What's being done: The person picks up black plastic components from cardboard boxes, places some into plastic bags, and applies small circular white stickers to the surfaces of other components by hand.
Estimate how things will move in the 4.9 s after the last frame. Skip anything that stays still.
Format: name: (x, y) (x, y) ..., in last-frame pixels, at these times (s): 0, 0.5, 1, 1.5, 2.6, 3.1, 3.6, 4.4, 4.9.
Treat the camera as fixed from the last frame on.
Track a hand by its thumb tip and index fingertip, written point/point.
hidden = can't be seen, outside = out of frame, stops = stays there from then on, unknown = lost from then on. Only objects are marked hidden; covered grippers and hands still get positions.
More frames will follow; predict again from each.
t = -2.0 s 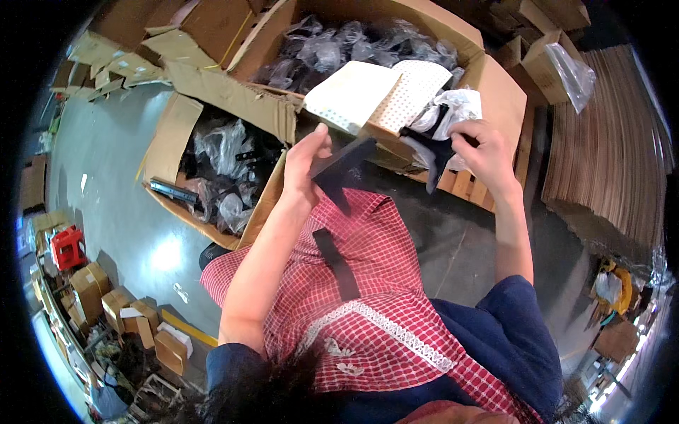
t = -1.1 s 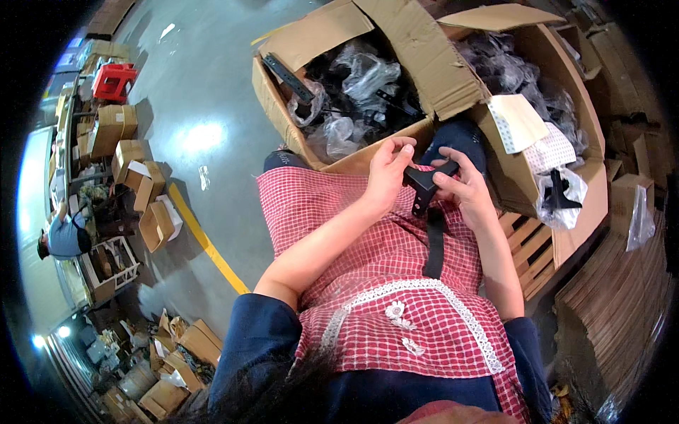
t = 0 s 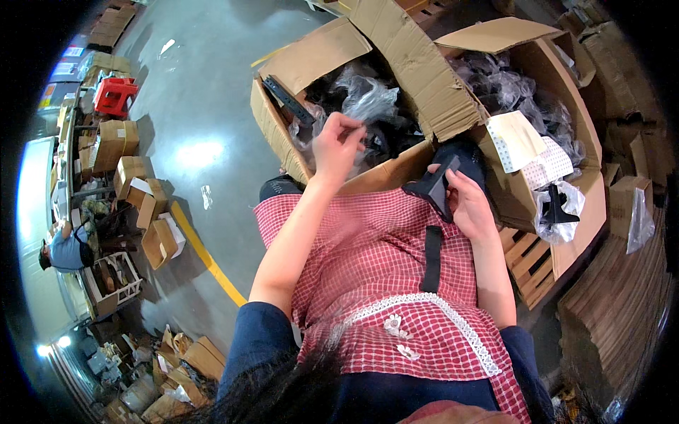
large black three-pronged furniture leg: (436, 188) (422, 203) (437, 221) (388, 210) (438, 165) (428, 182) (434, 192) (428, 209) (402, 178)
flat black L-shaped plate with holes: (359, 136) (389, 200) (379, 200) (381, 231) (405, 191) hidden hidden hidden (383, 189)
left hand: (361, 130)/(356, 126) (359, 198)/(359, 193) (361, 192)/(358, 180) (368, 189)/(369, 180) (406, 218)/(394, 180) (399, 222)/(397, 187) (404, 233)/(397, 191) (395, 229)/(398, 196) (366, 200)/(368, 175)
right hand: (451, 170)/(433, 167) (401, 218)/(408, 196) (436, 223)/(456, 192) (381, 234)/(384, 204) (440, 167)/(436, 149) (438, 182)/(434, 157) (441, 195)/(444, 164) (441, 206)/(440, 177) (409, 205)/(419, 177)

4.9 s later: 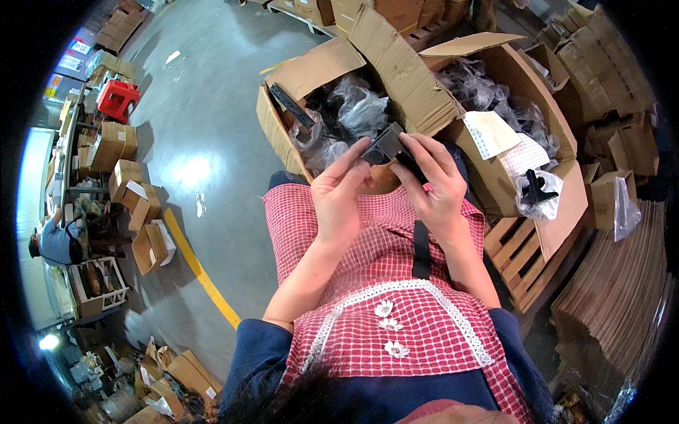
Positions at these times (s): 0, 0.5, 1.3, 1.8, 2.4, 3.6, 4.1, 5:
large black three-pronged furniture leg: (393, 145) (393, 150) (406, 143) (411, 147) (413, 148) (386, 157) (361, 145) (343, 161)
flat black L-shaped plate with holes: (377, 155) (375, 152) (381, 161) (385, 164) (383, 164) (375, 165) (363, 156) hidden
left hand: (363, 168)/(364, 147) (361, 165)/(361, 145) (348, 184)/(368, 151) (353, 180)/(368, 158) (354, 183)/(366, 161) (368, 184)/(355, 161) (359, 176)/(343, 156) (335, 176)/(326, 167)
right hand: (399, 168)/(406, 137) (395, 168)/(401, 139) (404, 177)/(410, 156) (404, 178)/(417, 155) (402, 180)/(411, 165) (392, 183)/(397, 159) (385, 180)/(392, 152) (410, 208)/(385, 165)

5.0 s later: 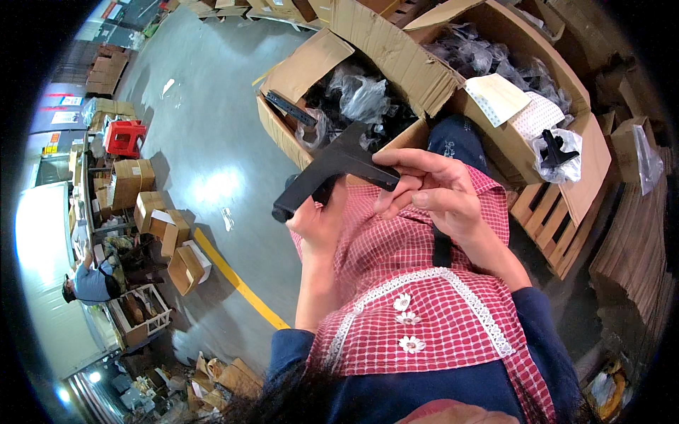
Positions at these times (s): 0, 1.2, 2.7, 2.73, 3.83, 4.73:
large black three-pronged furniture leg: (339, 161) (401, 215) (344, 133) (344, 134) (340, 142) (352, 129)
small black three-pronged furniture leg: (554, 151) (554, 151) (554, 151) (554, 151) (566, 155) (518, 182)
left hand: (338, 176)/(327, 169) (359, 214)/(370, 185) (351, 144)/(349, 157) (353, 146)/(349, 159) (347, 157)/(342, 168) (336, 142)/(344, 149)
right hand: (415, 199)/(381, 158) (413, 135)/(400, 163) (550, 168)/(550, 161) (559, 167)/(561, 160) (578, 141)/(573, 132) (515, 167)/(508, 158)

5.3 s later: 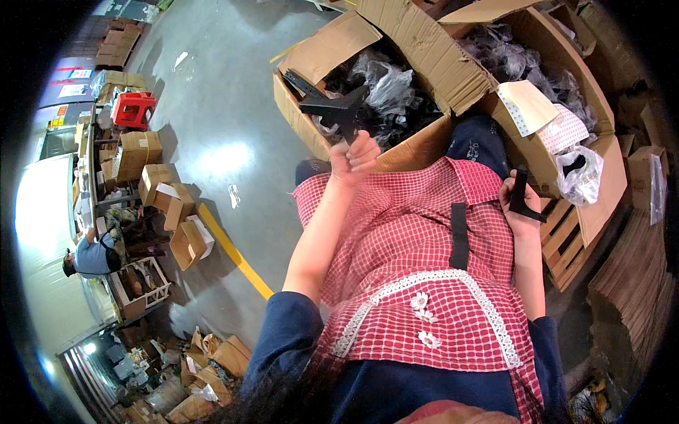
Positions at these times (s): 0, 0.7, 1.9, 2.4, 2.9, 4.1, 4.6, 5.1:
large black three-pronged furniture leg: (339, 110) (420, 191) (359, 124) (368, 140) (334, 127) hidden hidden hidden
flat black L-shaped plate with holes: hidden (437, 221) hidden hidden (489, 217) hidden (561, 227) (567, 215)
small black three-pronged furniture leg: (521, 199) (511, 229) (518, 252) (497, 243) (481, 237) (585, 213) (575, 207) hidden
clear plastic bag: (577, 176) (577, 176) (577, 176) (577, 176) (577, 176) (577, 176) (574, 169) (568, 161)
left hand: (354, 141)/(347, 151) (401, 195)/(397, 204) (363, 149)/(369, 157) (383, 164)/(381, 171) (328, 144)/(331, 151) (350, 154)/(349, 143) (381, 160)/(386, 152) (425, 172)/(430, 164)
right hand: (521, 179)/(515, 180) (504, 181)/(483, 183) (521, 229)/(516, 232) (500, 228)/(495, 225) (495, 221)/(492, 223) (576, 195)/(581, 196) (572, 188)/(573, 189) (556, 173)/(559, 161)

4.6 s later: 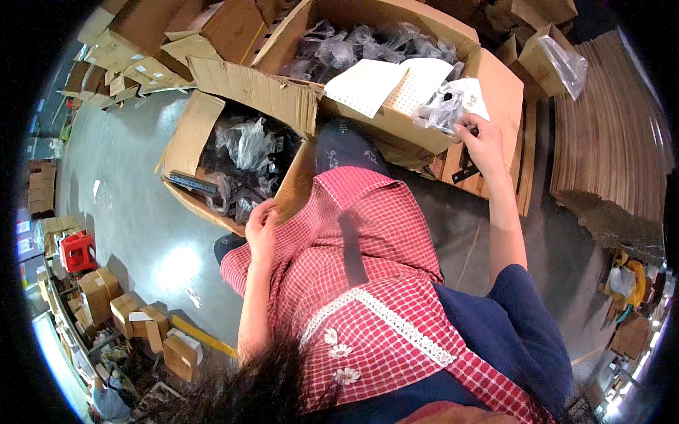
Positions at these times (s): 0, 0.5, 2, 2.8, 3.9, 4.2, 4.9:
flat black L-shaped plate with holes: (467, 170) (467, 155) hidden (356, 190) (349, 263) (363, 223) hidden
small black three-pronged furniture leg: (470, 143) hidden (415, 231) (379, 147) (325, 261) (337, 206) (370, 168)
clear plastic bag: (441, 111) (431, 108) (301, 212) (306, 205) (281, 225) (299, 190) (299, 177)
left hand: (273, 212)/(274, 202) (313, 201)/(316, 191) (312, 205)/(298, 171) (242, 186)/(286, 161) (256, 185)/(290, 167) (251, 186)/(281, 165) (251, 186)/(271, 169)
right hand: (456, 128)/(459, 128) (431, 126)/(431, 112) (397, 237)/(386, 227) (395, 169)/(376, 144) (370, 246)/(351, 226) (385, 198)/(365, 180) (403, 165)/(377, 144)

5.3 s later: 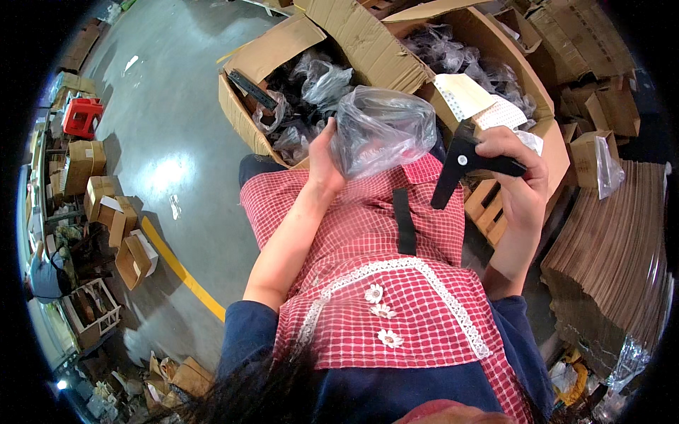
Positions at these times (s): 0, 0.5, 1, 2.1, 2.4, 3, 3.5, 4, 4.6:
flat black L-shaped plate with holes: hidden (463, 137) (435, 158) (418, 173) (419, 161) (396, 141) (401, 146) (430, 179) (454, 210)
small black three-pronged furniture leg: (465, 157) (453, 160) (429, 160) (452, 189) (436, 181) (410, 169) (393, 162) (401, 174) (435, 191)
clear plastic bag: (385, 131) (382, 130) (383, 152) (388, 158) (389, 162) (386, 154) (397, 154) (400, 172) (431, 191)
left hand: (330, 118)/(359, 114) (328, 118)/(355, 114) (349, 120)/(378, 125) (359, 125)/(383, 124) (362, 127)/(378, 131) (365, 132)/(387, 137) (373, 135)/(400, 144) (388, 145)/(412, 164) (406, 153)/(412, 172)
right hand: (492, 178)/(480, 153) (501, 222)/(464, 166) (471, 182)/(463, 156) (451, 198)/(442, 185) (435, 194)/(436, 187) (396, 184)/(387, 170) (401, 189)/(397, 176) (409, 186)/(418, 163) (439, 194)/(435, 178)

